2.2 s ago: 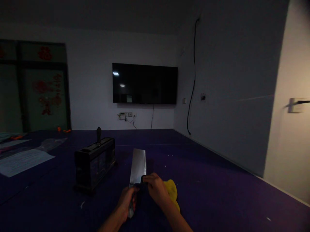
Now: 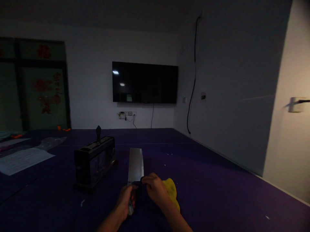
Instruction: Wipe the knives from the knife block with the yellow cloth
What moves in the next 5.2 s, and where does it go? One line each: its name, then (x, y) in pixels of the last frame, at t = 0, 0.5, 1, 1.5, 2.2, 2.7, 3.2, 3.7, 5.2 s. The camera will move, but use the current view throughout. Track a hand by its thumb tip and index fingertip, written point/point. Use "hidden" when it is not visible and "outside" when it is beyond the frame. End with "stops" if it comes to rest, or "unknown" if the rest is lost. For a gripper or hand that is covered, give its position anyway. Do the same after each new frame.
steel cleaver: (135, 173) (137, 173) (136, 172) (136, 172) (134, 173) (137, 173) (130, 141) (96, 121) (88, 132)
yellow cloth with dark backing: (170, 190) (170, 190) (170, 190) (170, 191) (171, 191) (172, 191) (176, 192) stops
left hand: (136, 186)/(134, 193) (137, 188)/(135, 195) (137, 187)/(135, 194) (136, 187)/(135, 193) (136, 185)/(133, 194) (138, 188)/(136, 194) (125, 157)/(120, 159) (81, 119)/(80, 114) (72, 125)/(73, 123)
right hand: (150, 186)/(140, 185) (150, 184)/(140, 185) (150, 186)/(141, 188) (150, 185)/(141, 187) (150, 185)/(141, 184) (152, 182)/(144, 184) (157, 179)/(150, 175) (155, 180)/(148, 177) (155, 180)/(148, 178)

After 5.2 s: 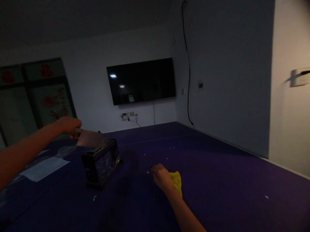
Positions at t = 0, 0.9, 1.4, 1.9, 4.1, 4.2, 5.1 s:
steel cleaver: (89, 138) (107, 125) (108, 130) (109, 135) stops
yellow cloth with dark backing: (176, 181) (175, 181) (175, 182) (175, 182) (160, 190) (161, 188) (157, 189)
slim black-handled sharpening steel: (99, 133) (99, 133) (99, 133) hidden (151, 165) (152, 162) (145, 170)
left hand: (75, 134)/(76, 132) (110, 132)/(110, 136) unknown

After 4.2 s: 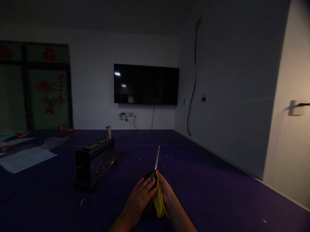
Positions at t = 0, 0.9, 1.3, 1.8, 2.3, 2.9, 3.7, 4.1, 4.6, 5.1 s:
yellow cloth with dark backing: (158, 198) (155, 200) (155, 201) (155, 201) (155, 201) (156, 201) (156, 202) (158, 194) (153, 197) (151, 199)
slim black-handled sharpening steel: (155, 169) (146, 176) (147, 176) (146, 176) (146, 177) (147, 177) (145, 177) (150, 179) (146, 177) (143, 175)
left hand: (149, 197)/(156, 192) (149, 189)/(148, 198) (149, 190)/(148, 198) (149, 190)/(147, 203) (149, 190)/(147, 203) (150, 190)/(147, 203) (150, 192)/(147, 202) (153, 196)/(148, 204) (150, 192)/(147, 200) (148, 191)/(145, 202)
right hand: (155, 173)/(152, 179) (149, 177)/(147, 179) (146, 183)/(144, 177) (145, 181)/(144, 180) (145, 185)/(143, 180) (146, 182)/(146, 178) (146, 188)/(143, 175) (154, 173)/(153, 167) (147, 175)/(149, 173) (146, 179)/(146, 178)

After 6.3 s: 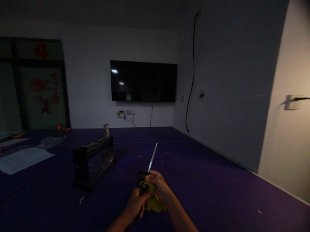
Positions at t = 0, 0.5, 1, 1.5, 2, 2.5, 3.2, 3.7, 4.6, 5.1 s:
yellow cloth with dark backing: (153, 197) (154, 195) (156, 193) (157, 191) (154, 190) (153, 190) (155, 189) (157, 187) stops
slim black-handled sharpening steel: (148, 175) (150, 175) (152, 175) (154, 174) (151, 174) (150, 173) (152, 174) (155, 176) stops
left hand: (150, 191)/(149, 195) (151, 191)/(149, 195) (153, 192)/(151, 197) (153, 192)/(151, 199) (152, 191)/(152, 191) (151, 189)/(149, 196) (153, 191)/(151, 197) (155, 193)/(152, 199) (155, 195)/(151, 201) (154, 194)/(151, 203)
right hand: (145, 180)/(144, 175) (148, 177)/(147, 172) (151, 174)/(151, 168) (154, 170)/(153, 165) (150, 175)/(148, 172) (148, 175)/(146, 175) (152, 172)/(150, 171) (156, 169)/(155, 169) (160, 165)/(158, 166) (157, 167)/(155, 168)

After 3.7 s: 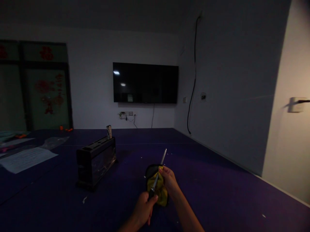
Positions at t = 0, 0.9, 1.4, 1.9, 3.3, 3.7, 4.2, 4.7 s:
right hand: (159, 170)/(157, 170) (162, 166)/(160, 168) (160, 169)/(158, 169) (153, 174)/(151, 175) (153, 171)/(152, 174) (157, 169)/(155, 172) (161, 166)/(159, 170) (164, 165)/(162, 169)

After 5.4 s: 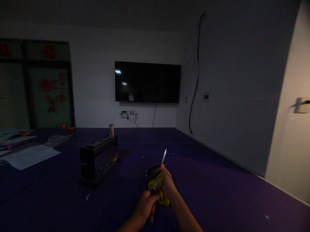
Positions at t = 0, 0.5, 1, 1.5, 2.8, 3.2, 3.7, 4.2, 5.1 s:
yellow cloth with dark backing: (159, 187) (156, 190) (155, 190) (159, 189) (167, 184) (163, 186) (157, 190) (156, 191) (164, 185)
slim black-handled sharpening steel: (158, 177) (152, 174) (153, 175) (157, 176) (166, 183) (162, 179) (155, 175) (155, 175) (164, 181)
left hand: (158, 194)/(156, 200) (154, 190)/(153, 199) (155, 189)/(154, 197) (157, 192)/(157, 198) (162, 202)/(160, 207) (159, 196)/(156, 201) (153, 191)/(153, 196) (154, 190)/(155, 196) (162, 199)/(159, 205)
right hand: (161, 166)/(159, 170) (151, 172)/(150, 176) (153, 172)/(151, 176) (157, 169)/(155, 174) (176, 163)/(174, 169) (167, 165)/(165, 169) (155, 169)/(156, 176) (154, 170)/(154, 177) (170, 164)/(168, 170)

